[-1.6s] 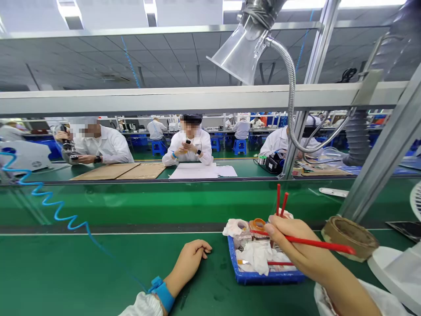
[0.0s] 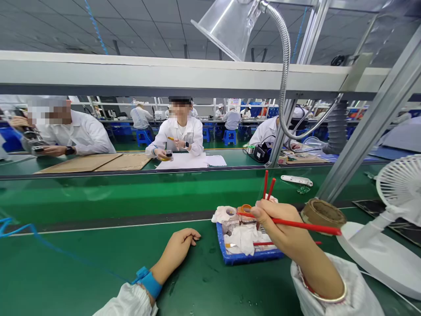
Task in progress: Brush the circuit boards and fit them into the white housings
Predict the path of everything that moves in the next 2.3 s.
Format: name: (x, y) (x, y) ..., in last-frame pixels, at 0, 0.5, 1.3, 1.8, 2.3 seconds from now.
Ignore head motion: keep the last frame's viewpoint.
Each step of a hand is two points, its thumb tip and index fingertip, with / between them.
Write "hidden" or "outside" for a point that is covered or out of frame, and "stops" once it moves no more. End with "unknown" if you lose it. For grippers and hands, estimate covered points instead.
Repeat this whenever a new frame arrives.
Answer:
red-handled paintbrush: (287, 222) (287, 226) (284, 227) (300, 226) (303, 223)

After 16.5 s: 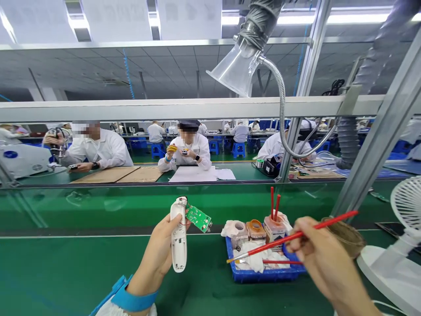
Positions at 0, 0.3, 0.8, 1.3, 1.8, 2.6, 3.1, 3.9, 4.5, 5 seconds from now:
red-handled paintbrush: hidden (270, 250) (270, 251) (274, 257) (278, 259) (268, 246) (268, 265) (266, 310) (263, 303) (260, 300)
white housing with wired green circuit board: (179, 233) (172, 219) (188, 216) (197, 226) (187, 221) (236, 200) (236, 200) (236, 200) (236, 200) hidden
left hand: (185, 215)/(185, 213) (180, 197)/(181, 197) (194, 209)/(197, 194) (201, 222)/(207, 197) (195, 203)/(196, 204) (216, 195)/(217, 197) (193, 231)/(197, 237) (198, 237)/(197, 254) (199, 239)/(197, 256) (198, 238)/(199, 249)

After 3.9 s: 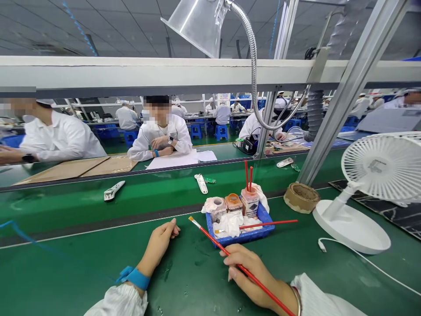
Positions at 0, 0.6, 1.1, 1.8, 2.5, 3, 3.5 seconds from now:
red-handled paintbrush: (238, 266) (236, 261) (234, 259) (251, 243) (249, 241) (251, 238) (248, 241)
left hand: (177, 218)/(177, 233) (178, 220)/(177, 235) (177, 219)/(180, 228) (177, 220)/(180, 224) (178, 223)/(179, 223) (186, 218)/(188, 219) (211, 216)/(211, 219)
right hand: (233, 271)/(224, 266) (233, 268)/(225, 265) (233, 270)/(225, 267) (253, 269)/(250, 259) (246, 255)/(243, 254) (263, 266)/(254, 265) (252, 260)/(246, 263)

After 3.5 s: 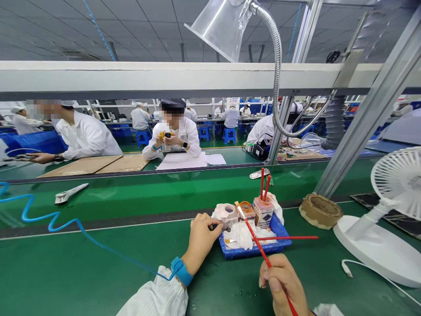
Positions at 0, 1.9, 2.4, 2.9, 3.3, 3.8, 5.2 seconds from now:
red-handled paintbrush: (264, 257) hidden hidden (290, 257) (374, 291) (350, 282) (339, 228)
white housing with wired green circuit board: (259, 174) (237, 175) (222, 182) (172, 204) (180, 243) (183, 259) (181, 251)
left hand: (222, 224)/(221, 227) (234, 175)/(233, 170) (225, 186)/(224, 181) (173, 195)/(180, 192) (176, 230)/(194, 216) (180, 244)/(194, 227) (181, 225)/(195, 226)

